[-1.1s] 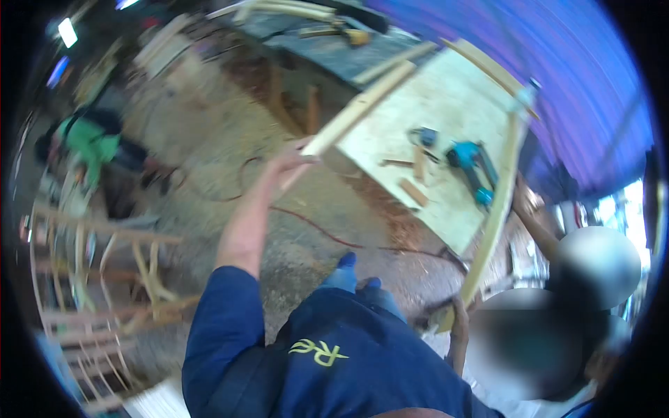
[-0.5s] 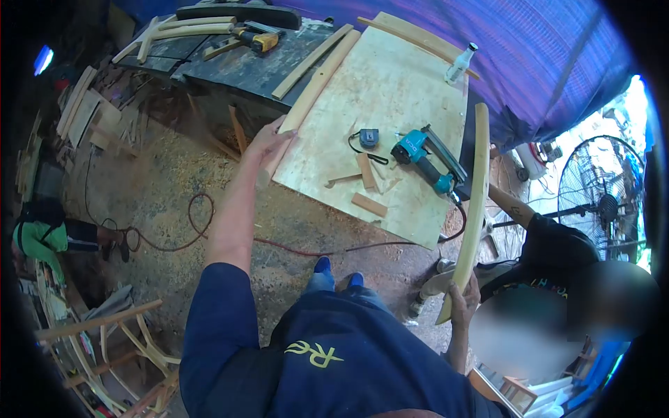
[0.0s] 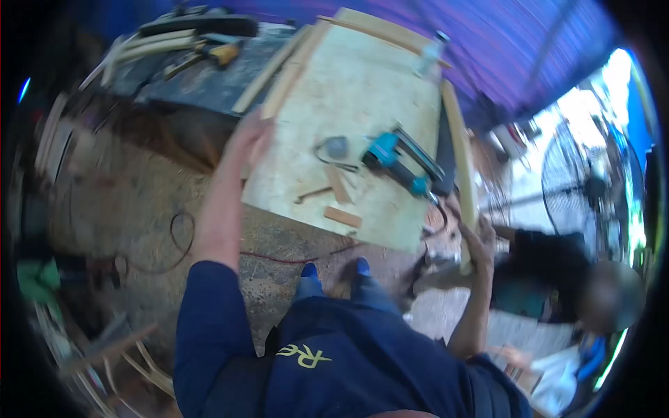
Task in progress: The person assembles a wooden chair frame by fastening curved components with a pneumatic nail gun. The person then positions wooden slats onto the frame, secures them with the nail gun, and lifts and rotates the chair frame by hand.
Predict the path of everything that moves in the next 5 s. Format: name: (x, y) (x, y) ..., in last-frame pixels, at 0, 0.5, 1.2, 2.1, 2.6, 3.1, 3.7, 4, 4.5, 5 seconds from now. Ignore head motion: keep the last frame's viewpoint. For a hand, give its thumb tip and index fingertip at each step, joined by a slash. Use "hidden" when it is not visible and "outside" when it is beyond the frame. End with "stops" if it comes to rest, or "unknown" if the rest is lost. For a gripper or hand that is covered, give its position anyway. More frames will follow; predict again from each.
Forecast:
curved wooden rail: (464, 172) (460, 149) (465, 170) (465, 170) (464, 151) (457, 152) (452, 138) (436, 148) (328, 192) hidden
teal pneumatic nail gun: (398, 163) (398, 163) (393, 158) (359, 153) (365, 160) (365, 160) (365, 160) (365, 160) (365, 160) hidden
left hand: (276, 120)/(271, 117) (287, 183)/(251, 160) (369, 260)/(351, 241) (358, 280)/(349, 267) (333, 242)/(323, 232) (331, 238)/(321, 228) (294, 192)/(272, 176) (249, 193)/(231, 176) (224, 310)/(219, 304) (214, 301)/(217, 297)
right hand: (466, 225)/(480, 216) (450, 190)/(460, 180) (412, 189)/(424, 165) (361, 185)/(367, 166) (448, 181)/(465, 174) (431, 182)/(443, 180) (430, 172)/(441, 168) (434, 171)/(436, 166) (222, 195)/(229, 189) (48, 315)/(55, 285)

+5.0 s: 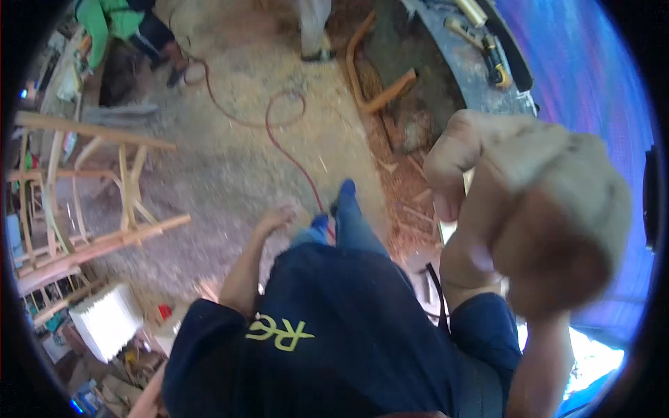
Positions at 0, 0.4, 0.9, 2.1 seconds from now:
left hand: (293, 215)/(294, 211) (282, 248)/(283, 249) (273, 200)/(275, 200) (212, 57)/(209, 46)
right hand: (496, 358)/(505, 275) (383, 218)/(385, 193) outside outside

